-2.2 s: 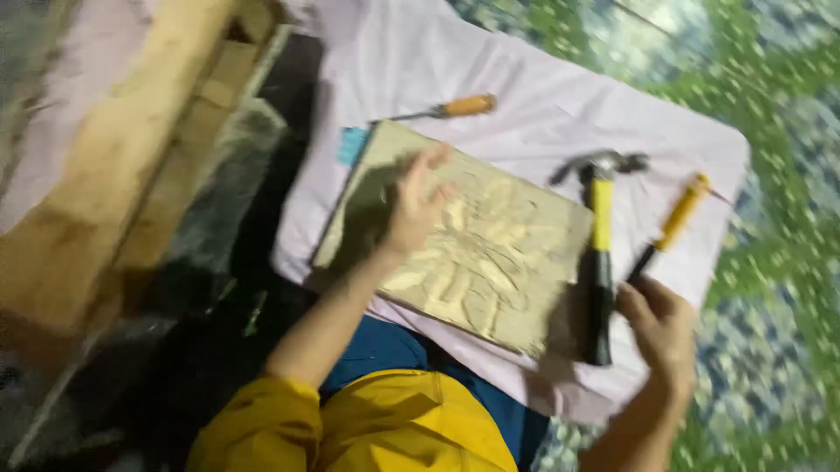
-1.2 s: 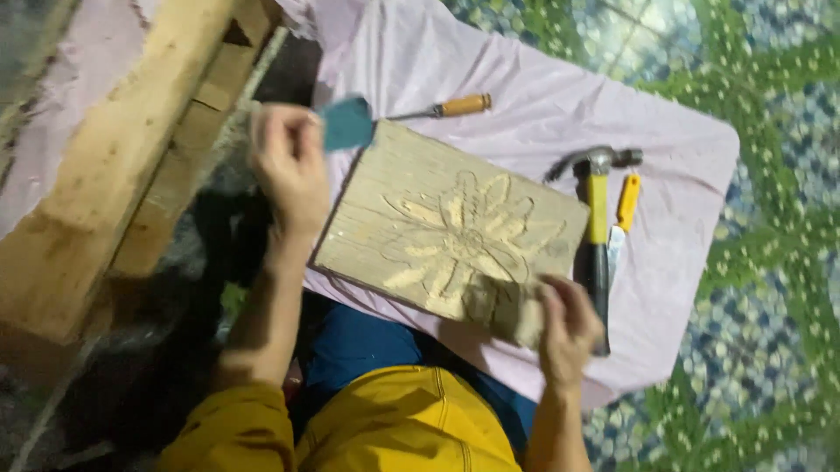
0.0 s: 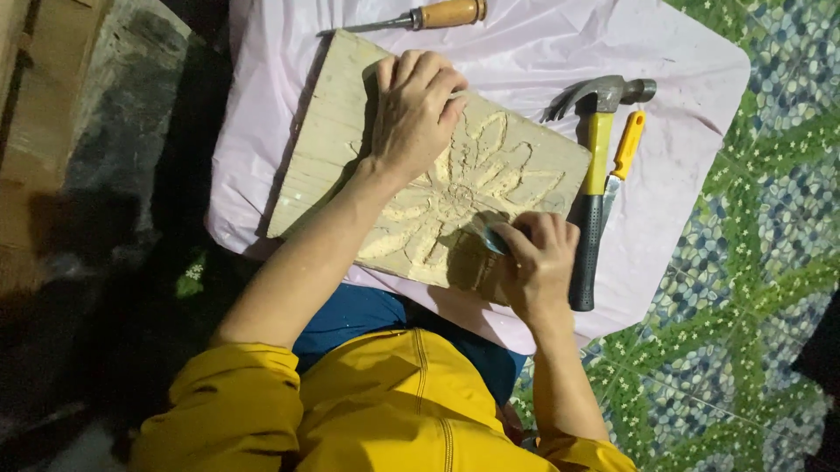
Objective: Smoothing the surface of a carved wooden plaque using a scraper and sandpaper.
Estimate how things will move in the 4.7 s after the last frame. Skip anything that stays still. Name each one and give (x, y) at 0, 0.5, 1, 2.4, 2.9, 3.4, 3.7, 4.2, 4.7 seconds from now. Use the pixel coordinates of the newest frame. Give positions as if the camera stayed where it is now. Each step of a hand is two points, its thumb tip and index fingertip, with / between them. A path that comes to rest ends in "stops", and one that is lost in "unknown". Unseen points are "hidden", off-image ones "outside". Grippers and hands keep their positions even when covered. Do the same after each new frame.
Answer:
blue-backed sandpaper piece: (492, 236) (459, 249) (432, 308) (420, 274) (396, 264) (454, 262) (420, 266) (430, 285) (429, 251)
right hand: (504, 234)/(498, 221) (464, 241)/(459, 230) (419, 300)/(424, 297) (424, 253)/(417, 259) (415, 253)/(410, 271) (458, 257)/(451, 242) (425, 255)/(417, 251) (431, 264)/(425, 278) (438, 249)/(435, 237)

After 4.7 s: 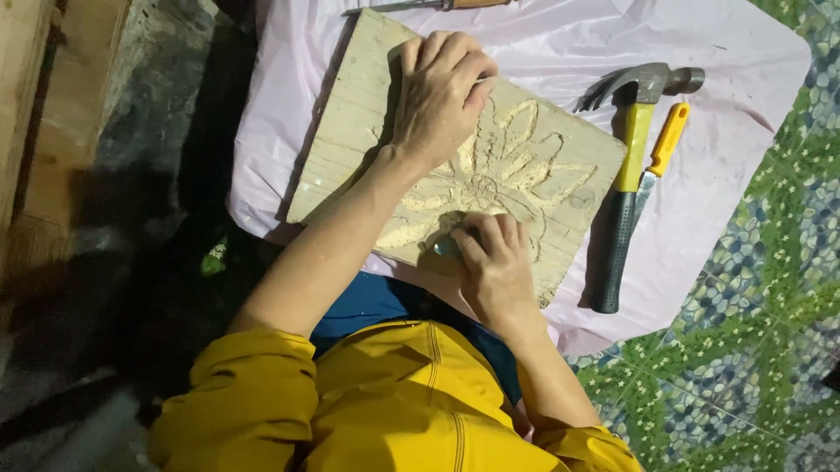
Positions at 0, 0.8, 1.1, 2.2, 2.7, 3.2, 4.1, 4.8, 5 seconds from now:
blue-backed sandpaper piece: (449, 244) (497, 259) (457, 276) (500, 224) (469, 281) (465, 207) (526, 136) (537, 135) (514, 120)
right hand: (458, 242)/(456, 229) (503, 264)/(497, 248) (446, 267)/(450, 276) (512, 221)/(502, 210) (489, 261)/(474, 270) (466, 213)/(460, 198) (550, 130)/(521, 129) (555, 140)/(537, 126) (535, 123)/(517, 108)

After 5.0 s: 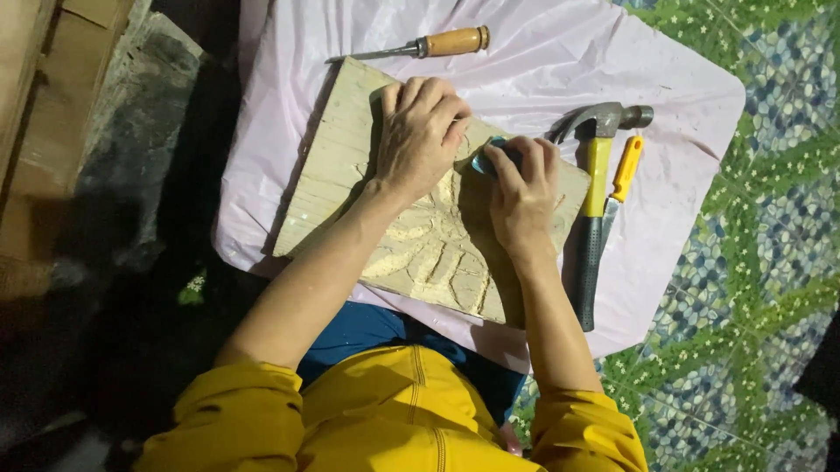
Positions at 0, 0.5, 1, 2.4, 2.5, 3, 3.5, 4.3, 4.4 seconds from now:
blue-backed sandpaper piece: (488, 156) (502, 144) (475, 160) (476, 169) (497, 156) (472, 166) (475, 160) stops
left hand: (471, 117)/(464, 109) (467, 115)/(461, 112) (468, 117)/(463, 111) (455, 109)/(450, 97) stops
right hand: (508, 158)/(490, 145) (513, 148)/(503, 140) (494, 162)/(479, 154) (483, 171)/(477, 163) (507, 157)/(498, 147) (479, 170)/(474, 160) (490, 161)/(475, 154) (487, 164)/(474, 160) (489, 161)/(478, 153)

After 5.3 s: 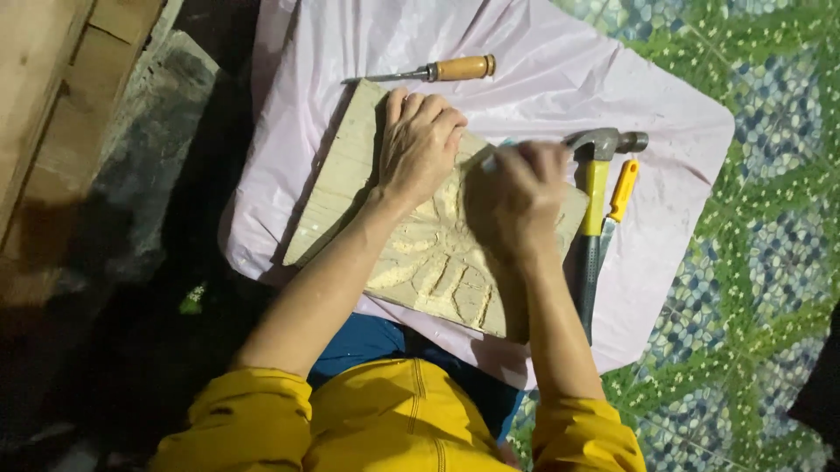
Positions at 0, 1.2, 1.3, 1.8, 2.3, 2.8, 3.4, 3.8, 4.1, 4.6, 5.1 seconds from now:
blue-backed sandpaper piece: (496, 157) (510, 179) (514, 186) (493, 170) (536, 186) (523, 169) (515, 166) (522, 194) (519, 172) (515, 168) (513, 167)
right hand: (489, 162)/(487, 166) (521, 182)/(509, 172) (524, 188)/(511, 179) (521, 177)/(491, 163) (543, 189)/(534, 179) (527, 170)/(511, 169) (501, 184)/(505, 175) (516, 189)/(520, 183) (533, 172)/(517, 162) (507, 187)/(505, 186) (513, 185)/(500, 185)

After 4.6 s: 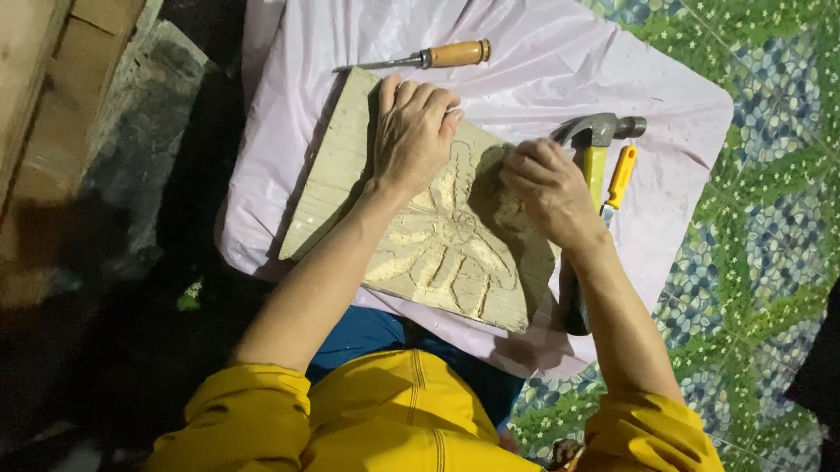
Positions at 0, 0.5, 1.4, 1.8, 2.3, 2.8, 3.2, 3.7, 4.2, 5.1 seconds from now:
blue-backed sandpaper piece: (512, 156) (510, 154) (498, 203) (515, 195) (531, 195) (503, 201) (549, 221) (499, 226) (524, 219) (498, 201)
right hand: (504, 175)/(502, 174) (510, 174)/(497, 173) (488, 201)/(497, 194) (519, 191)/(517, 183) (533, 195)/(530, 187) (509, 200)/(505, 192) (547, 219)/(548, 214) (508, 227)/(503, 217) (531, 219)/(526, 211) (517, 203)/(502, 194)

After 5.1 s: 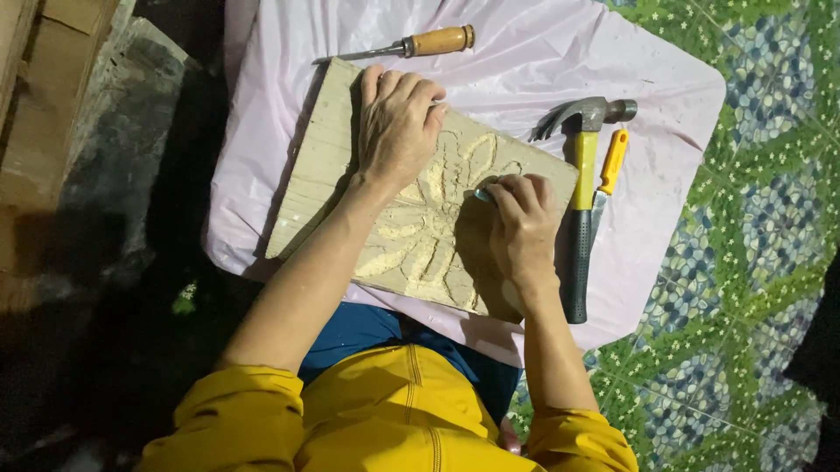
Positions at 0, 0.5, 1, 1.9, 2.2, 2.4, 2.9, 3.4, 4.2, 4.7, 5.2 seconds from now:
blue-backed sandpaper piece: (486, 193) (495, 189) (479, 178) (491, 159) (503, 148) (488, 169) (499, 154) (500, 140) (518, 184) (520, 164) (526, 176)
right hand: (505, 194)/(490, 185) (497, 187)/(493, 180) (495, 182)/(480, 170) (479, 179)/(479, 170) (512, 153)/(498, 156) (491, 176)/(482, 176) (510, 148)/(495, 147) (501, 145)/(498, 151) (526, 189)/(518, 172) (527, 170)/(528, 156) (528, 176)/(532, 161)

